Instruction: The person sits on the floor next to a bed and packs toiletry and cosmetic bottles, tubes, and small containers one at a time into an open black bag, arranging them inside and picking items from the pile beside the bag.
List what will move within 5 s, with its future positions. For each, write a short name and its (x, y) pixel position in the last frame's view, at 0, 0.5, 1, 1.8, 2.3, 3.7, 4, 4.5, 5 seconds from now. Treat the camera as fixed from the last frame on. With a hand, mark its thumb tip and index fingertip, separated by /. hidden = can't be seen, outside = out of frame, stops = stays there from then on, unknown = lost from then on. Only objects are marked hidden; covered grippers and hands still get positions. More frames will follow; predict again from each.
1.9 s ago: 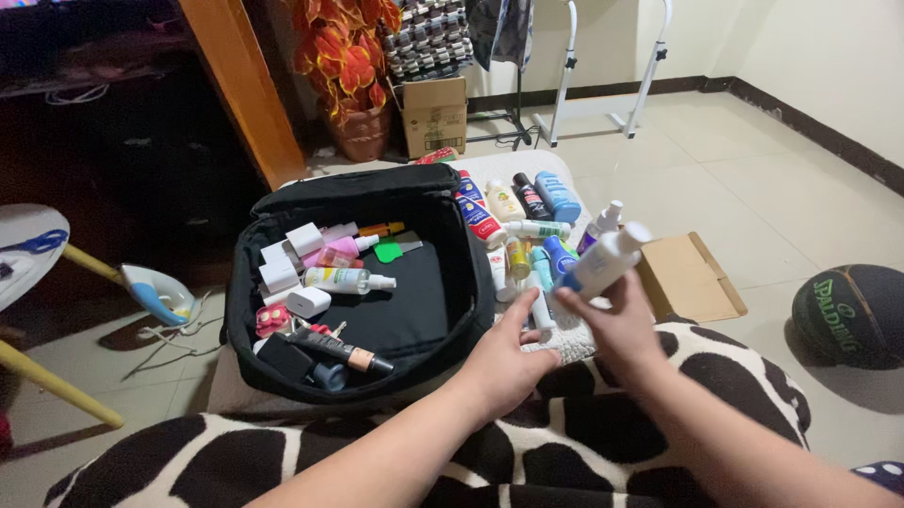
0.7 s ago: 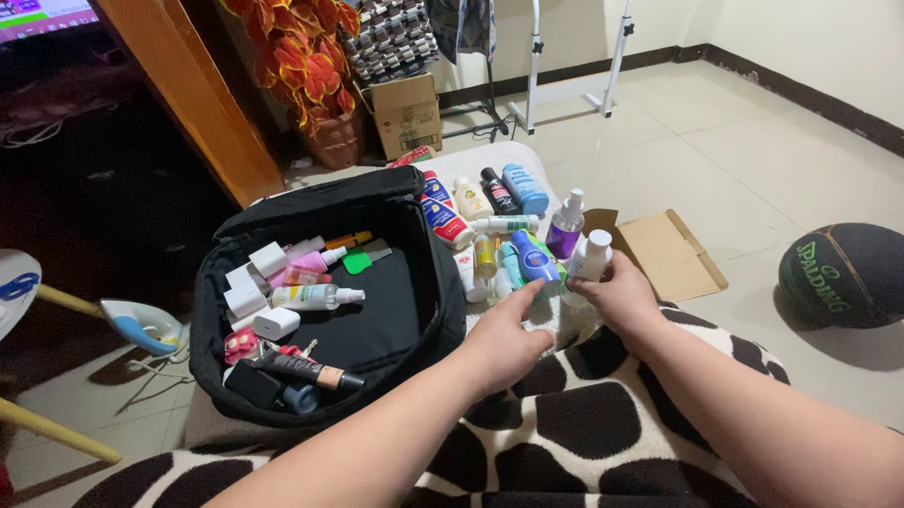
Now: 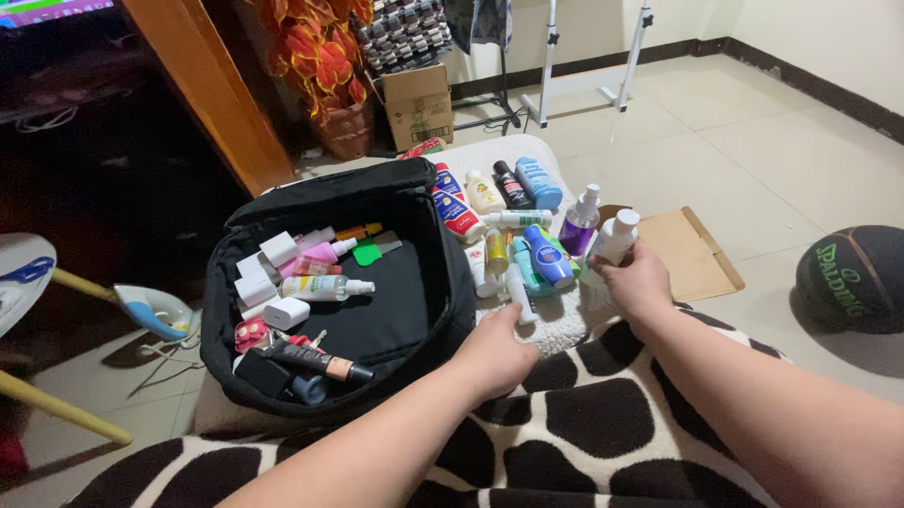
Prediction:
tall white bottle with blue label: (612, 243) (599, 230) (601, 235) (600, 233) (596, 234) (598, 231) (601, 232) (601, 234) (599, 240)
left hand: (530, 347)/(516, 300) (515, 361)/(496, 313) (515, 363)/(497, 313) (513, 365)/(500, 315) (513, 364)/(501, 319) (509, 348)/(503, 322) (511, 344)/(503, 314) (508, 343)/(499, 305) (513, 316)/(513, 297)
right hand: (594, 263)/(612, 252) (588, 253)/(600, 236) (594, 266)/(600, 244) (593, 275)/(600, 243) (592, 267)/(598, 243) (583, 262)/(602, 236) (586, 262)/(617, 222) (587, 260)/(619, 222) (620, 269)/(649, 225)

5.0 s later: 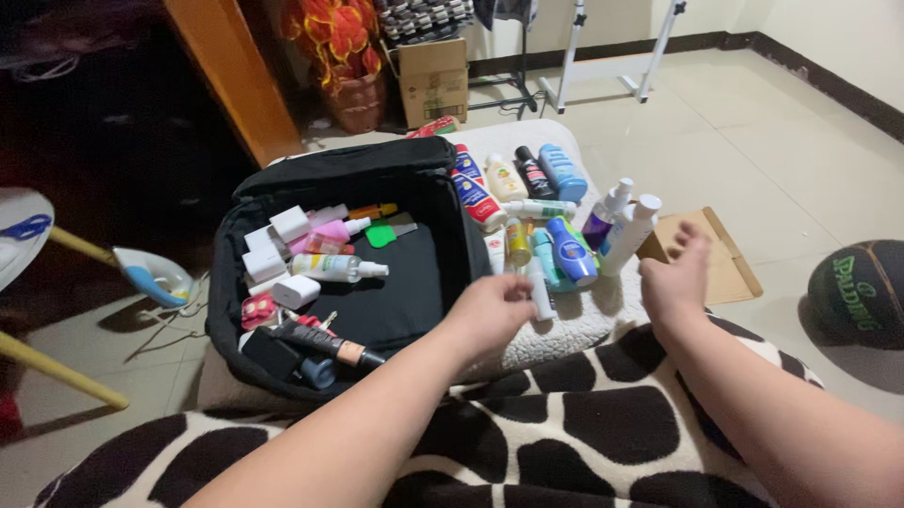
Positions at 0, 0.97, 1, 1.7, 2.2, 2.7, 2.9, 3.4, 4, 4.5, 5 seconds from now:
dark makeup tube with peach band: (331, 346) (347, 345) (348, 346) (363, 269) (356, 280) (368, 294) (372, 296) (387, 261) (479, 245) (536, 253) (540, 256)
left hand: (535, 310)/(534, 291) (317, 314)/(292, 304) (317, 313)/(292, 302) (378, 307)/(387, 300) (397, 308)/(399, 299) (401, 325)/(404, 314) (399, 329)/(405, 314) (404, 300)/(412, 287) (481, 287)/(484, 274) (545, 308)/(530, 290) (556, 308)/(545, 282)
right hand: (646, 269)/(681, 225) (363, 365)/(380, 345) (365, 366)/(384, 349) (385, 318)/(385, 301) (388, 330)/(395, 296) (405, 340)/(408, 314) (405, 347)/(405, 323) (407, 316)/(414, 295) (487, 280)/(502, 262) (540, 276)/(549, 269) (549, 277)/(552, 277)

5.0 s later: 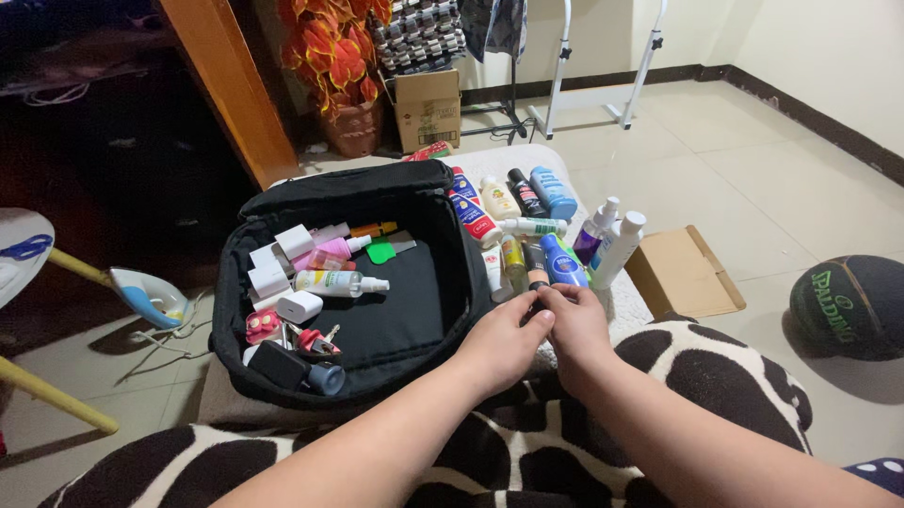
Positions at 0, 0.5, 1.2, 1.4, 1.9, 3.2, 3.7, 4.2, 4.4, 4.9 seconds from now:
dark makeup tube with peach band: (534, 264) (535, 264) (533, 258) (511, 266) stops
small dark bottle with grey cap: (325, 378) (325, 378) (325, 378) (325, 378) hidden (376, 318) (386, 315) (396, 309) (409, 309) (422, 300)
left hand: (550, 314)/(539, 291) (553, 314)/(546, 294) (542, 311)/(529, 288) (484, 302)/(490, 283) (354, 379)/(357, 363) (359, 313)/(363, 290) (371, 315)/(383, 309) (401, 330)/(388, 295) (407, 322)/(388, 294) (420, 324)/(408, 301)
right hand: (543, 287)/(546, 288) (550, 285)/(550, 282) (548, 291)/(553, 268) (499, 283)/(497, 260) (375, 377)/(364, 370) (407, 312)/(388, 321) (418, 294)/(411, 304) (424, 284)/(418, 281) (427, 285)/(426, 268) (444, 273)/(440, 262)

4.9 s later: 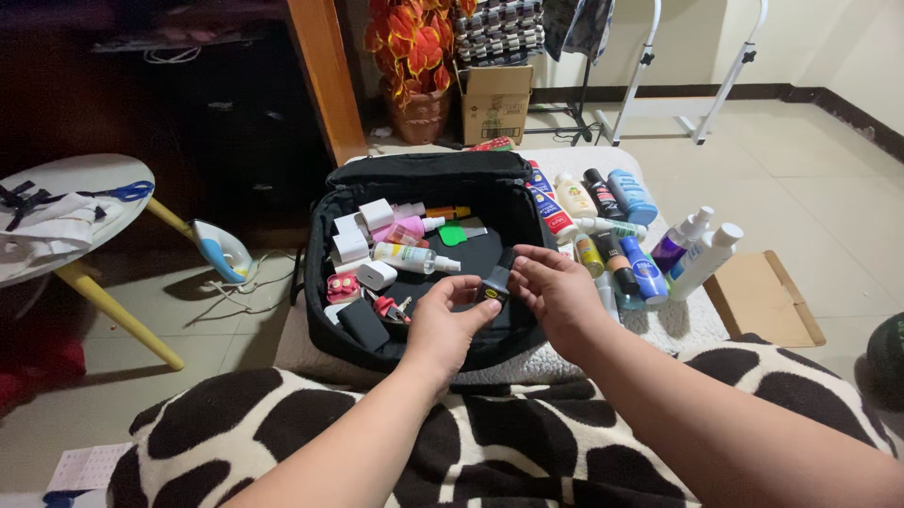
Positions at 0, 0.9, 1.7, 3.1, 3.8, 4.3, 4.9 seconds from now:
small dark bottle with grey cap: (497, 284) (593, 295) (578, 303) stops
small black box with white lettering: (363, 323) (363, 323) (363, 323) (363, 323) (409, 330) (441, 334) (458, 296)
left hand: (495, 305)/(484, 283) (598, 330)/(579, 298) (584, 341)/(558, 307) (415, 316)/(385, 283) (415, 354)/(397, 312) (445, 324)/(416, 294) (442, 299)/(442, 284)
right hand: (523, 260)/(517, 250) (595, 265)/(591, 255) (582, 293)/(580, 275) (456, 351)/(442, 302) (454, 366)/(448, 328) (454, 355)/(451, 322) (481, 316)/(468, 301)

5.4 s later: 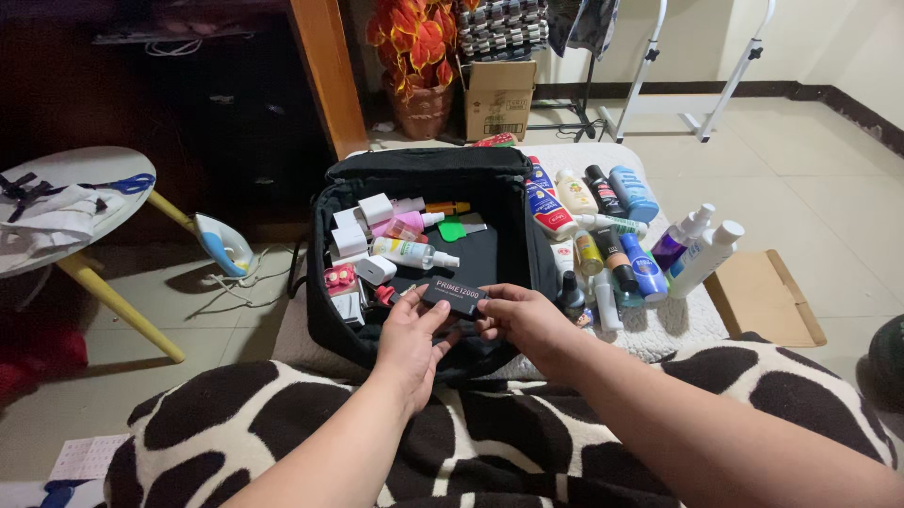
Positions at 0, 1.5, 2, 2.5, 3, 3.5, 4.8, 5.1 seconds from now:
small black box with white lettering: (453, 296) (535, 255) (584, 240) (579, 240) (572, 246) stops
left hand: (442, 302)/(437, 288) (534, 255)/(507, 234) (603, 259)/(599, 254) (600, 258)/(608, 266) (591, 259)/(600, 264) (584, 253)/(559, 238) (434, 324)/(399, 295) (438, 322)/(402, 292)
right hand: (483, 303)/(472, 298) (552, 280)/(547, 265) (595, 253)/(592, 253) (580, 245)/(574, 253) (584, 241)/(579, 249) (583, 247)/(576, 244) (449, 364)/(443, 328) (455, 351)/(450, 320)

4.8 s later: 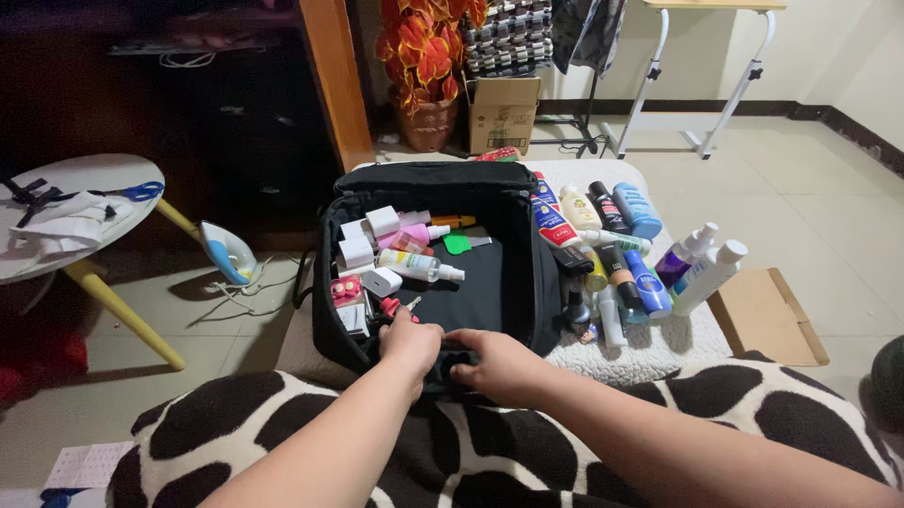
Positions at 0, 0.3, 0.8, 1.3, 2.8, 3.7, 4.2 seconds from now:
bunch of keys with red keychain: (395, 308) (396, 306) (430, 315) (457, 314) (471, 314) (483, 299) (540, 276)
left hand: (436, 335)/(401, 306) (439, 333)/(404, 303) (450, 335)/(434, 322) (468, 322)/(463, 318) (473, 322)/(462, 303) (483, 311)/(477, 305) (534, 284)/(528, 279)
right hand: (450, 375)/(444, 339) (456, 363)/(452, 332) (462, 353)/(459, 331) (476, 338)/(475, 316) (480, 316)/(472, 310) (480, 330)/(493, 292) (505, 306)/(503, 292)

